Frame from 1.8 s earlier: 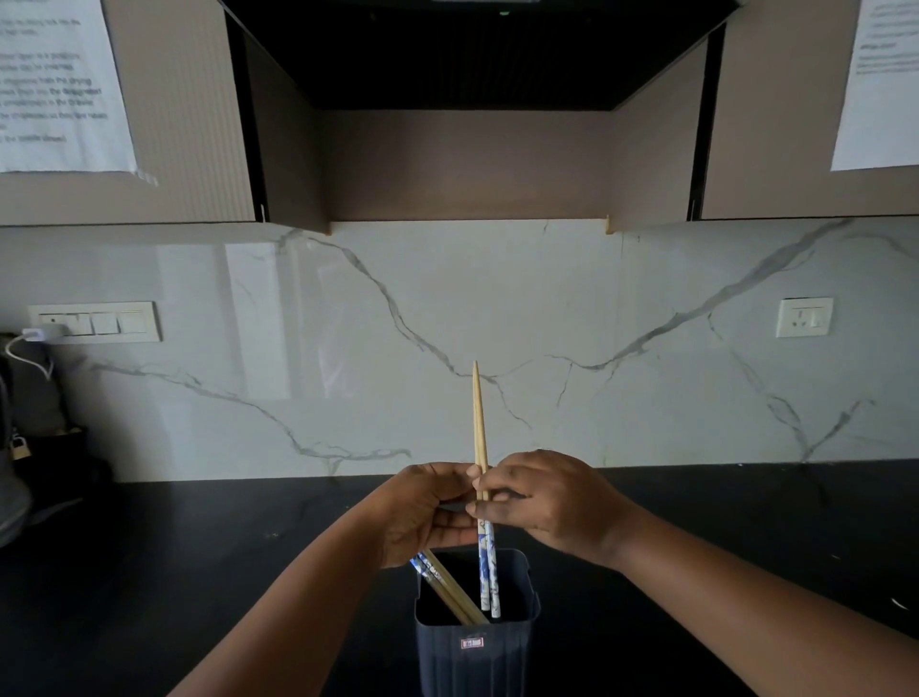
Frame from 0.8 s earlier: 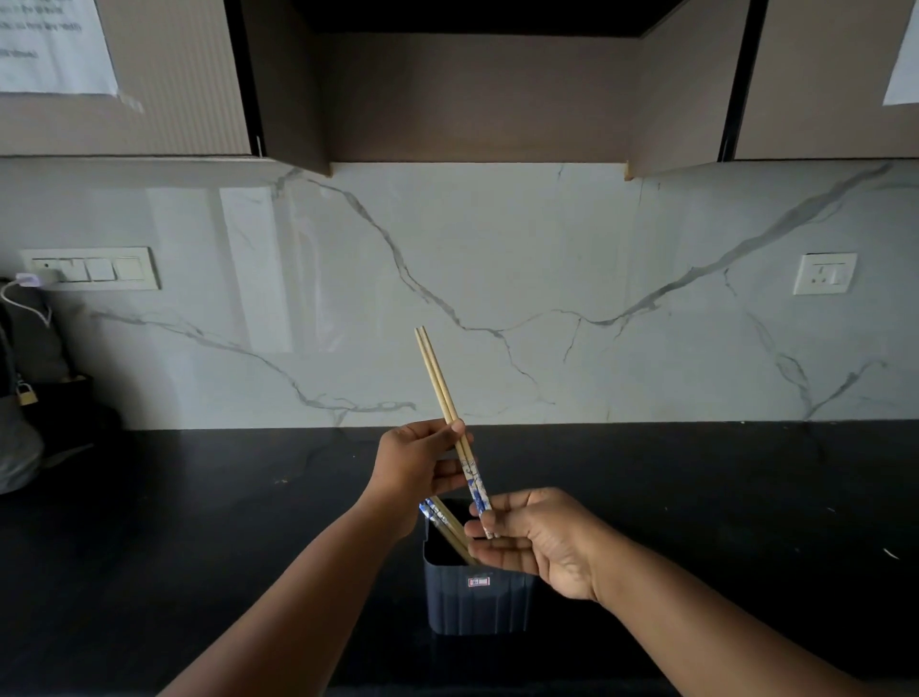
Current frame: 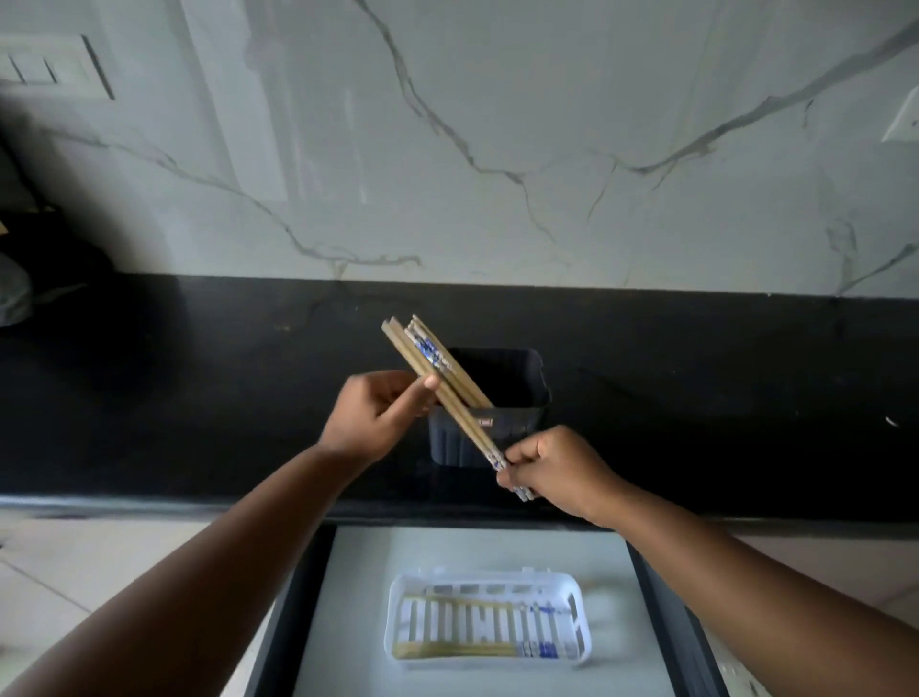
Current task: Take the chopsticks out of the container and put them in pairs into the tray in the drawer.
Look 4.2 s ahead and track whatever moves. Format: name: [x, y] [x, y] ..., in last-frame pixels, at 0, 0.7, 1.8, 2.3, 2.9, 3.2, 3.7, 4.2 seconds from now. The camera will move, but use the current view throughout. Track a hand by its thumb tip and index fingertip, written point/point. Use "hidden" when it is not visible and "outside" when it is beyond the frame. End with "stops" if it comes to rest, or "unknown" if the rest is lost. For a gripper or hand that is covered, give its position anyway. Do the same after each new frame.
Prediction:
pair of wooden chopsticks with blue-white ends: [457, 410] [467, 606] [475, 629] hidden hidden hidden hidden hidden
pair of wooden chopsticks with blue-white ends: hidden hidden hidden hidden [461, 367] [463, 364] [471, 354] [497, 279]
left hand: [431, 370]/[430, 404] [400, 464]/[374, 422] [398, 462]/[374, 419] [400, 463]/[371, 418] [400, 463]/[373, 418] [401, 463]/[372, 419] [403, 462]/[373, 417] [402, 410]/[381, 362]
right hand: [497, 480]/[497, 479] [552, 609]/[545, 608] [515, 582]/[502, 567] [464, 366]/[462, 361] [453, 378]/[456, 366] [459, 371]/[468, 378] [469, 357]/[477, 366] [492, 246]/[488, 249]

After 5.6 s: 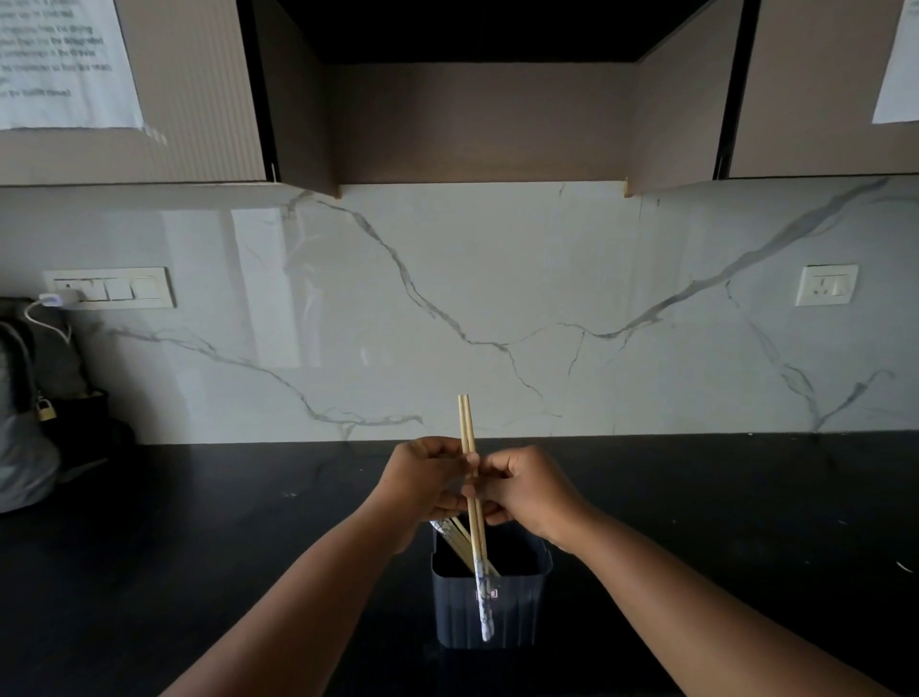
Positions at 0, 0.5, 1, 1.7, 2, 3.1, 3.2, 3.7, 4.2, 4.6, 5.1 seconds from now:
pair of wooden chopsticks with blue-white ends: [475, 514] [499, 629] outside outside outside hidden hidden hidden hidden hidden hidden
pair of wooden chopsticks with blue-white ends: hidden hidden hidden hidden hidden [452, 529] [454, 527] [466, 519] [478, 448] [471, 451] [479, 459]
left hand: [479, 456]/[478, 457] [417, 495]/[403, 526] [395, 645]/[366, 605] [395, 644]/[367, 604] [394, 645]/[366, 601] [395, 643]/[367, 589] [396, 643]/[367, 588] [406, 675]/[375, 620] [419, 484]/[418, 475] [480, 466]/[486, 464] [487, 459]/[498, 463]
right hand: [465, 486]/[464, 485] [485, 628]/[491, 624] outside outside outside [456, 538]/[467, 538] [456, 540]/[469, 540] [472, 534]/[476, 524] [477, 428]/[478, 420] [478, 422]/[477, 409] [508, 470]/[486, 471]

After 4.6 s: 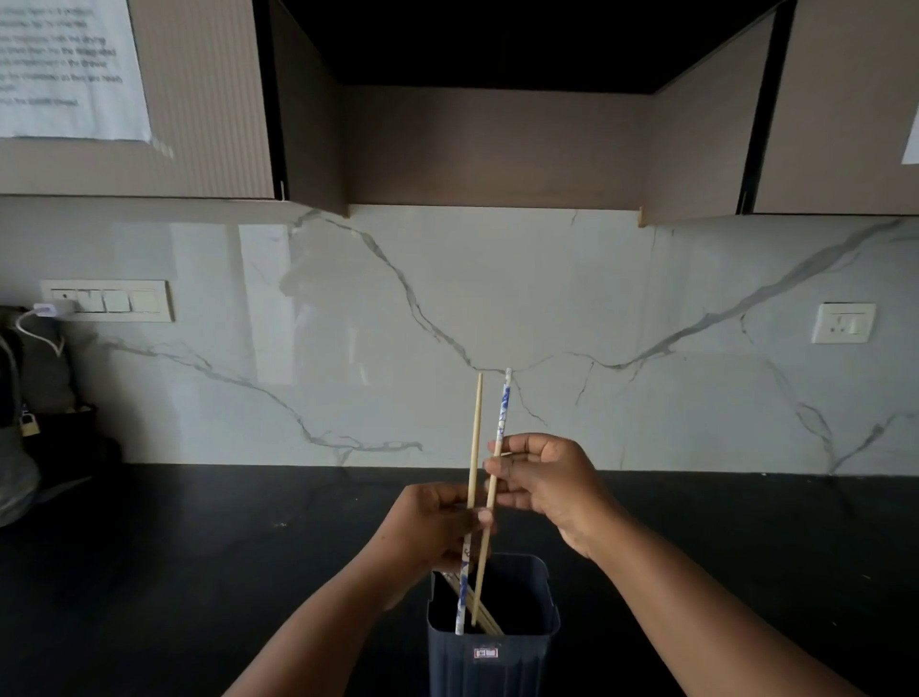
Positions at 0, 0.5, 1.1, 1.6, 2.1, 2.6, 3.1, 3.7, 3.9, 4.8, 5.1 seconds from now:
pair of wooden chopsticks with blue-white ends: [481, 500] [491, 512] [489, 535] [485, 552] [457, 542] outside outside outside outside hidden hidden
left hand: [489, 514]/[496, 512] [499, 509]/[510, 513] [497, 513]/[515, 531] [496, 533]/[514, 549] [468, 529]/[476, 543] [369, 598]/[357, 647] outside/[356, 653] outside/[359, 650] outside/[359, 650] outside outside
right hand: [488, 464]/[487, 450] [522, 522]/[496, 522] [508, 542]/[487, 541] [501, 546]/[481, 549] [468, 605]/[471, 607] outside outside outside outside [461, 576]/[457, 574] [471, 579]/[461, 576]

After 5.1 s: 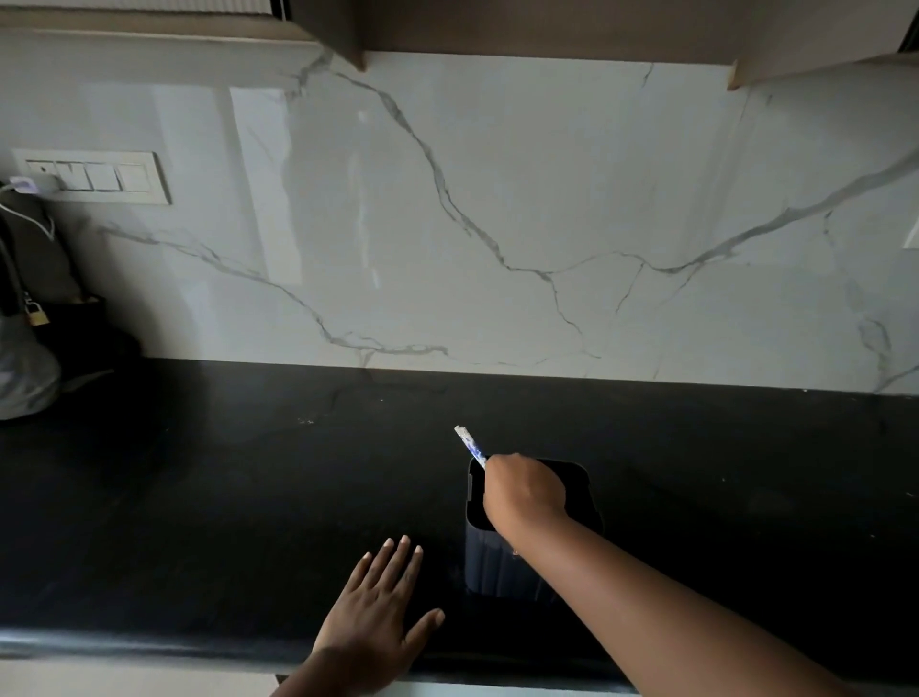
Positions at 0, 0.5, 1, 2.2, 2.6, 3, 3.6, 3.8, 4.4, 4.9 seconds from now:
pair of wooden chopsticks with blue-white ends: [490, 471] [528, 439] [544, 426] [581, 623] outside outside outside outside hidden hidden
single wooden chopstick with blue-white end: hidden [497, 487] [497, 487] [497, 487] [497, 487] [497, 487] [497, 487] [497, 487] [493, 483] [522, 405]
left hand: [432, 636]/[404, 602] [438, 636]/[409, 611] [498, 485]/[489, 407] [495, 402]/[486, 446] [438, 558]/[416, 554] [436, 596]/[408, 551] [437, 597]/[411, 542] [438, 594]/[411, 539] [443, 593]/[403, 533] [443, 594]/[398, 526]
right hand: [510, 483]/[498, 479] [511, 410]/[537, 432] [548, 355]/[550, 374] [553, 623]/[563, 633] outside outside outside outside [500, 498]/[519, 507] [515, 402]/[518, 400]

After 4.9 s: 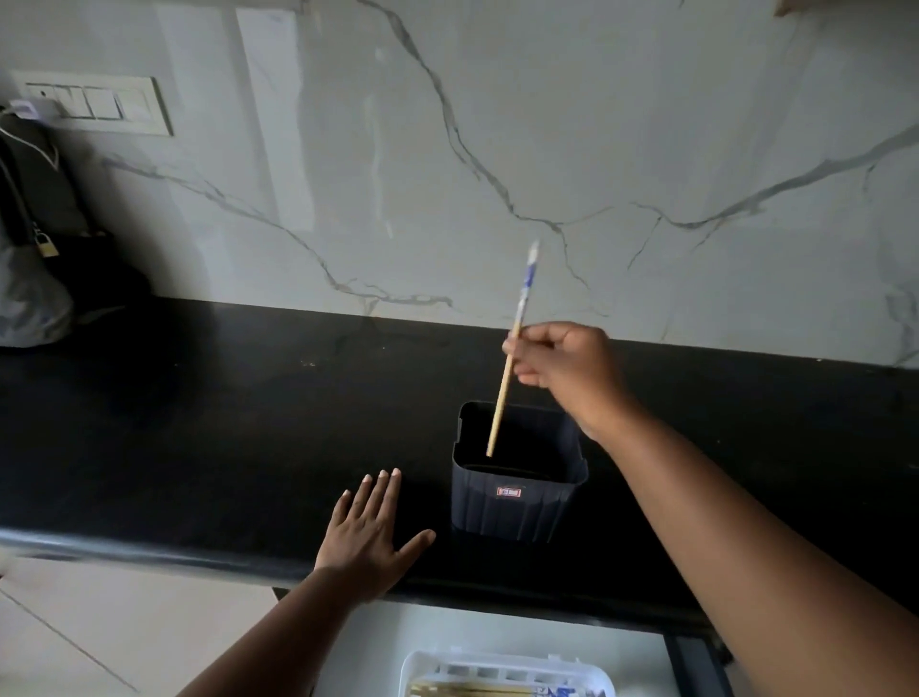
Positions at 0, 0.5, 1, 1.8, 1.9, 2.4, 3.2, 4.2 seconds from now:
single wooden chopstick with blue-white end: [513, 349] [497, 341] [486, 368] outside outside outside hidden hidden
left hand: [429, 527]/[390, 464] [491, 350]/[496, 328] [454, 321]/[466, 337] [424, 510]/[404, 466] stops
right hand: [506, 345]/[508, 343] [516, 327]/[512, 345] [521, 386]/[508, 374] outside outside outside outside/[482, 675] outside

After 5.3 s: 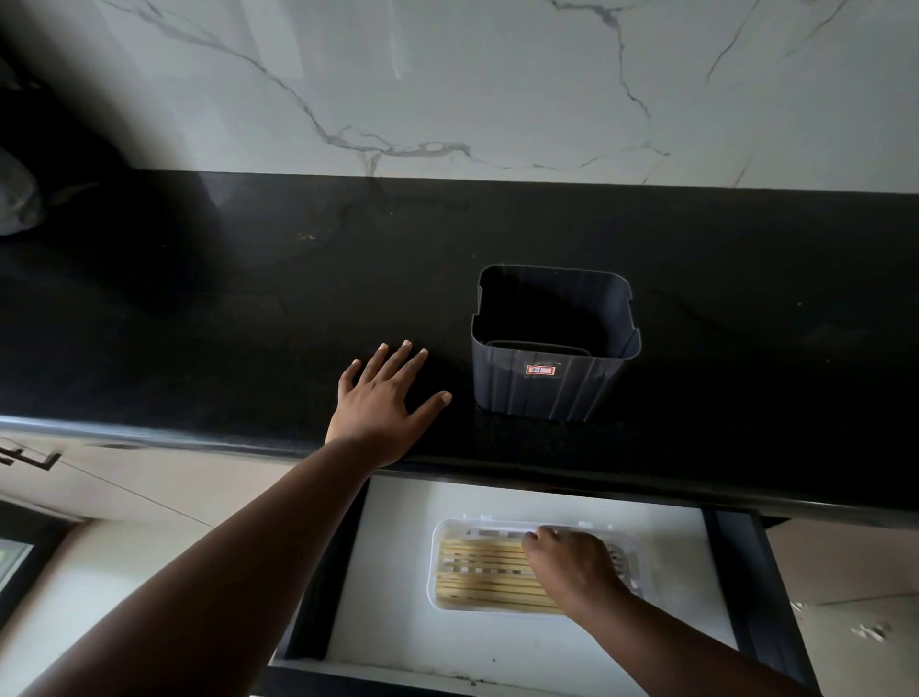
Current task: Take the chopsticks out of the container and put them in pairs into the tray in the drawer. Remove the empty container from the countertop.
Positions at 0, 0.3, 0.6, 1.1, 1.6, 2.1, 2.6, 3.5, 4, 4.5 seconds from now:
dark ribbed plastic container: [551, 343] [551, 343] [551, 343] [551, 343] [551, 343] [551, 343] [551, 343] [551, 343] [551, 343] [561, 314]
kitchen drawer with black handle: [531, 592] [531, 592] [531, 592] [531, 592] [531, 592] [531, 592] [534, 649] [539, 619] [514, 538] hidden
left hand: [444, 390]/[421, 345] [445, 391]/[421, 345] [444, 390]/[421, 345] [445, 392]/[421, 345] [443, 396]/[419, 346] [424, 455]/[404, 391] outside/[412, 657] outside/[418, 610] [484, 518]/[488, 426] [559, 331]/[494, 260]
right hand: [554, 553]/[540, 545] [533, 559]/[525, 558] [524, 578]/[521, 590] [526, 560]/[526, 563] [536, 587]/[536, 529] [567, 608]/[577, 540] outside outside/[639, 644] [590, 557]/[586, 548] [572, 339]/[646, 275]

